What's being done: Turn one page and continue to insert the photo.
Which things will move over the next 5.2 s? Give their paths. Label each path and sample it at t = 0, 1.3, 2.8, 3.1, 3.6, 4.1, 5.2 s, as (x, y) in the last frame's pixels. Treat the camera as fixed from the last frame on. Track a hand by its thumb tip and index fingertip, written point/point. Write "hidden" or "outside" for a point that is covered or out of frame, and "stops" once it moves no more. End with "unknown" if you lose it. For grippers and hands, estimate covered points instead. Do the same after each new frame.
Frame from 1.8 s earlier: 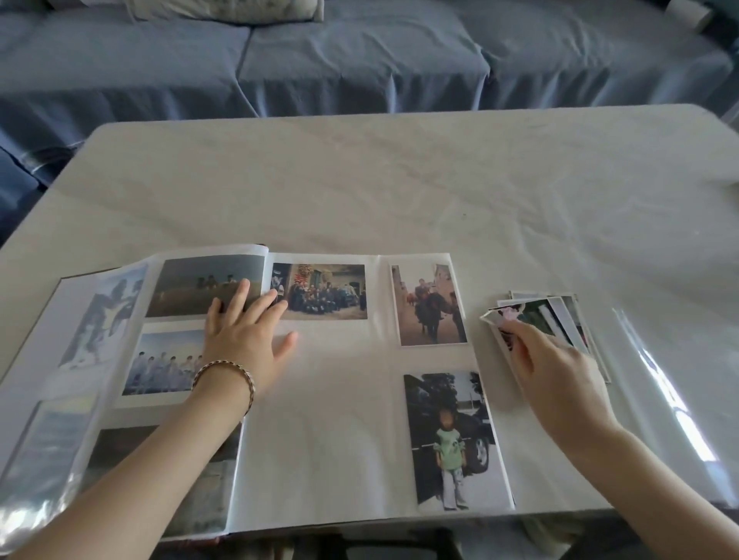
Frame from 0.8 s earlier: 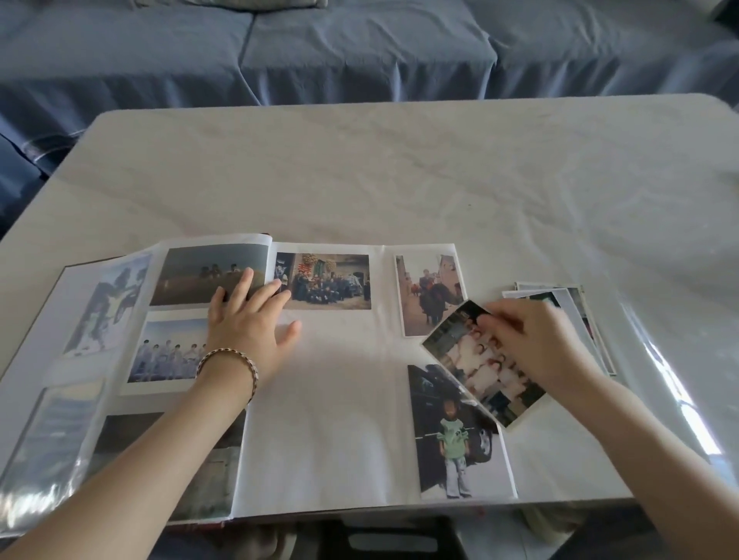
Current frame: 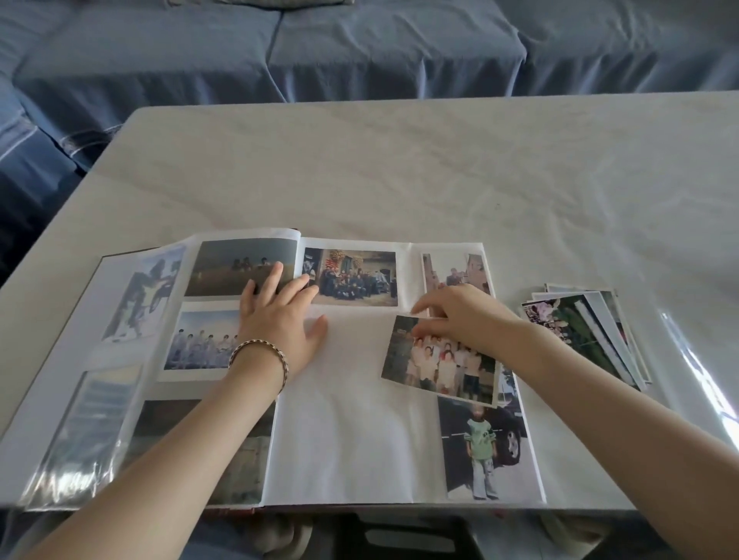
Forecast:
family photo with red decoration: (441, 361) (364, 353) (349, 352) stops
outdoor group photo with greenery: (577, 335) (577, 335) (577, 335) (574, 322) (495, 346) (465, 377) (459, 457)
right hand: (403, 326)/(404, 304) (411, 327)/(408, 325) (482, 313)/(480, 305) (529, 339)/(553, 328) (489, 399)/(468, 357) (438, 380)/(458, 308) (416, 437)/(437, 405)

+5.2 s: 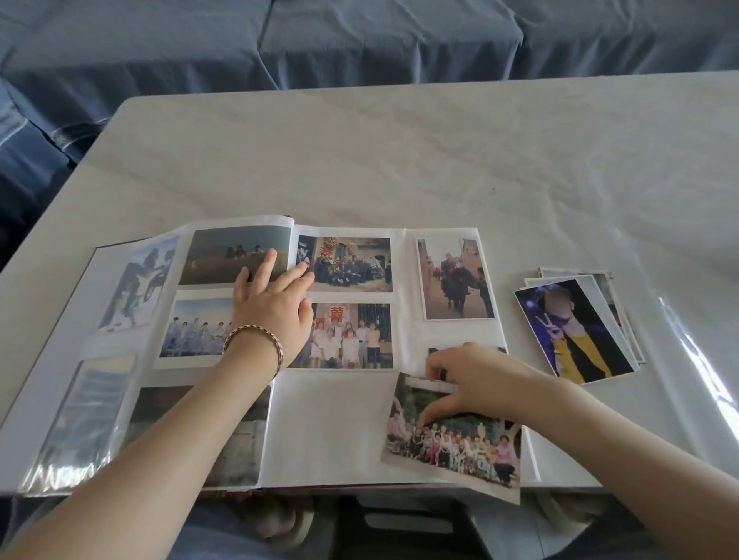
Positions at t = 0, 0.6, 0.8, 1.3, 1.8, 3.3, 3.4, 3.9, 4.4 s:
photo album: (277, 358) (277, 358) (277, 358) (277, 358) (277, 358) (277, 358) (277, 358) (292, 357) (297, 356)
outdoor group photo with greenery: (453, 436) (463, 436) (459, 437) (410, 432) (378, 432) (341, 431) stops
left hand: (306, 292)/(313, 266) (305, 292)/(313, 265) (304, 293)/(311, 267) (306, 291)/(314, 266) (305, 291)/(313, 267) (308, 291)/(314, 265) (308, 291)/(314, 267) (467, 283)/(449, 299) (440, 292)/(435, 315)
right hand: (411, 419)/(432, 387) (430, 387)/(439, 379) (487, 395)/(482, 385) (443, 390)/(436, 385) (431, 398)/(428, 399) (453, 357)/(452, 343) (480, 341)/(492, 313) (486, 348)/(492, 318) (494, 338)/(484, 311)

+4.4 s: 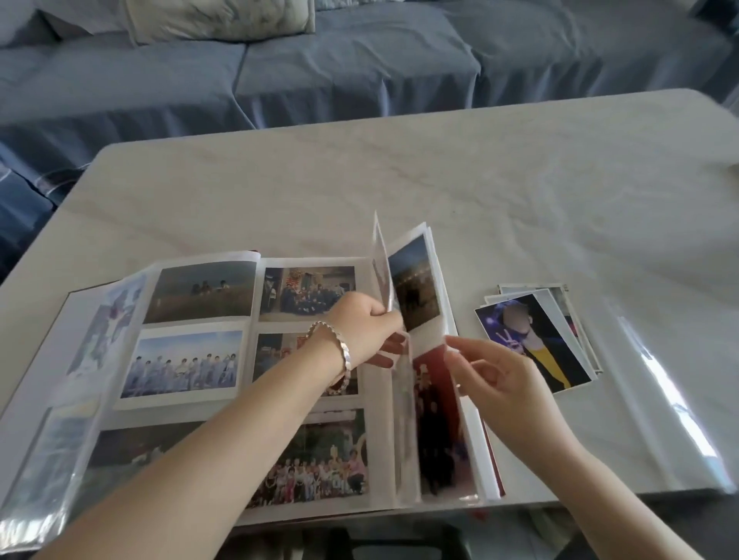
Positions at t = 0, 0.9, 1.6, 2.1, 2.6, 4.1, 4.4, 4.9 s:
photo album: (247, 390) (277, 374) (250, 389) (245, 395) (248, 388) stops
photo of person in yellow shirt: (536, 341) (536, 341) (536, 341) (536, 341) (536, 341) (522, 311) (424, 327) (404, 316)
left hand: (397, 315)/(390, 339) (18, 355)/(29, 331) (177, 345)/(188, 322) (364, 336)/(376, 325) (418, 301)/(401, 309) (365, 353)/(358, 328) (429, 324)/(427, 338) (393, 317)/(384, 318)
right hand: (442, 358)/(434, 332) (211, 390)/(198, 358) (295, 370)/(291, 337) (452, 371)/(452, 359) (405, 363)/(403, 329) (538, 348)/(530, 332) (460, 374)/(442, 336) (441, 340)/(446, 333)

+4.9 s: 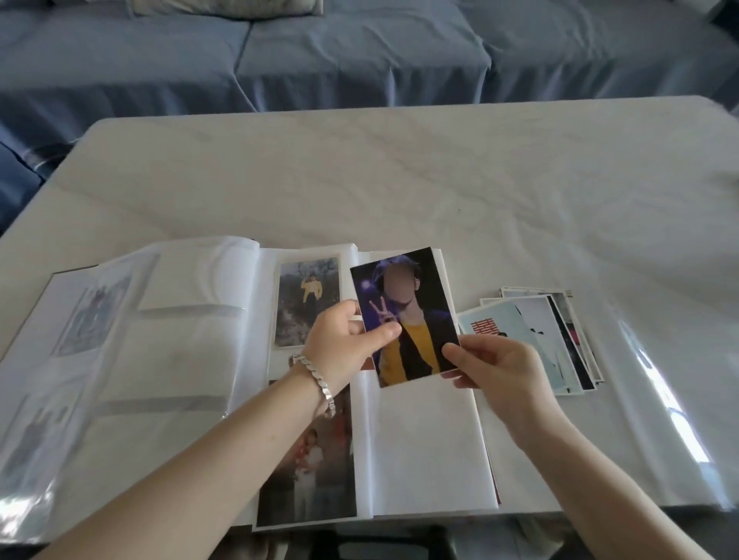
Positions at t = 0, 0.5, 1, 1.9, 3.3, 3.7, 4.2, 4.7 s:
photo of person in yellow shirt: (405, 316) (315, 285) (339, 293) (415, 299) stops
photo of couple in red and blue: (508, 333) (508, 333) (508, 333) (508, 333) (514, 356) (517, 350) (396, 377) (336, 364)
left hand: (394, 317)/(384, 317) (305, 288)/(299, 297) (327, 291)/(320, 296) (380, 313)/(378, 310) (368, 372)/(370, 321) (337, 404)/(374, 388) (383, 376)/(375, 375) (327, 364)/(310, 334)
right hand: (442, 343)/(448, 336) (438, 384)/(429, 357) (438, 386)/(431, 359) (437, 391)/(430, 362) (495, 366)/(533, 329) (533, 337)/(526, 341) (425, 358)/(409, 369) (447, 389)/(437, 365)

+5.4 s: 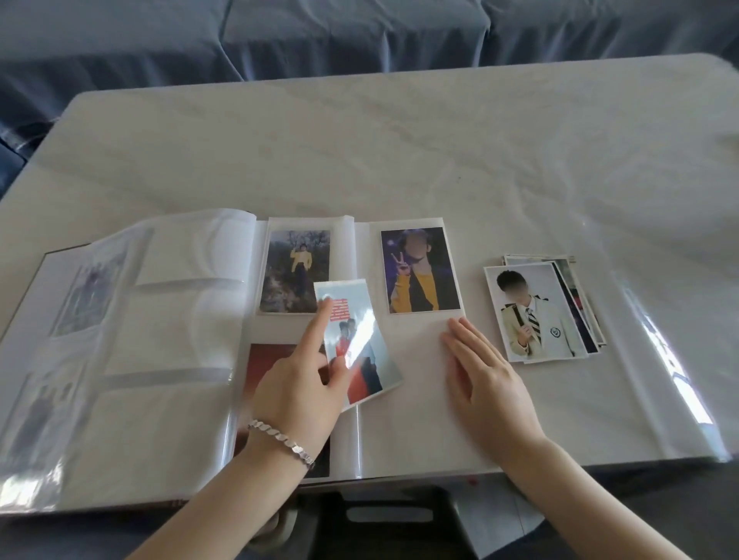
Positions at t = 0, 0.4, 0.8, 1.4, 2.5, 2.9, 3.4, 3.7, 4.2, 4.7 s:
photo of person in yellow shirt: (420, 270) (420, 270) (420, 270) (420, 270) (420, 270) (420, 270) (420, 270) (420, 270) (420, 270) (418, 254)
photo of couple in red and blue: (357, 344) (365, 368) (360, 391) (389, 398) (441, 403) (450, 404) stops
left hand: (348, 354)/(329, 290) (351, 373)/(314, 292) (346, 396)/(319, 312) (372, 388)/(363, 333) (405, 414)/(400, 400) (393, 402)/(409, 405) (409, 392)/(405, 404) (411, 390)/(410, 401) (401, 398)/(398, 405) (385, 333)/(381, 332)
right hand: (450, 368)/(445, 340) (452, 368)/(445, 340) (452, 367)/(445, 339) (455, 353)/(443, 334) (458, 319)/(446, 298) (459, 321)/(446, 299) (458, 320)/(446, 298) (458, 320)/(446, 298) (459, 316)/(445, 297) (447, 330)/(435, 317)

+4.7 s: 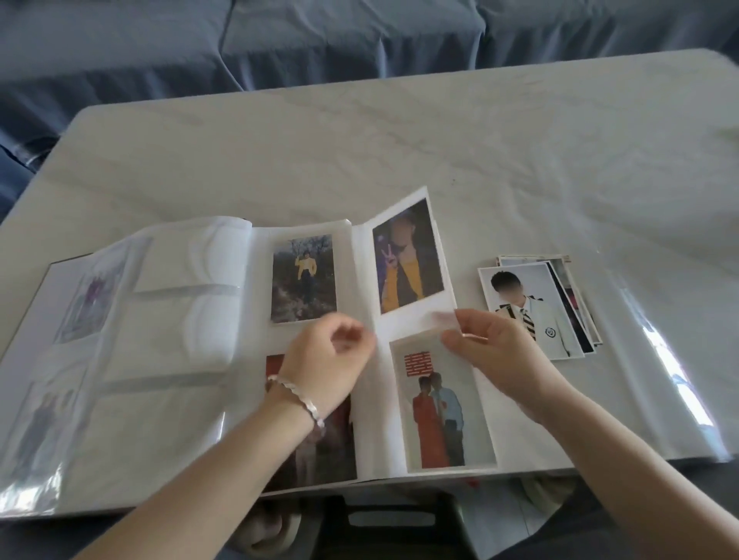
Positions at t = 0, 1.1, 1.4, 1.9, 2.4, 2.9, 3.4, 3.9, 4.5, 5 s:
photo of person in white blazer: (531, 311) (518, 317) (506, 320) (406, 256) (386, 251) (379, 274) (355, 273) (342, 270) (307, 276) (300, 276)
left hand: (377, 335)/(372, 335) (349, 323)/(340, 291) (350, 320)/(343, 278) (339, 323)/(328, 280) (341, 324)/(329, 279) (341, 324)/(328, 276) (309, 330)/(276, 287) (305, 339)/(278, 286) (303, 339)/(276, 282) (303, 339)/(276, 280)
right hand: (438, 332)/(428, 318) (482, 349)/(550, 301) (523, 301)/(516, 295) (431, 258)/(433, 246) (409, 255)/(409, 238) (401, 275)/(398, 257) (378, 271)/(375, 267) (363, 267)/(360, 260) (347, 282)/(339, 283) (322, 280)/(336, 284)

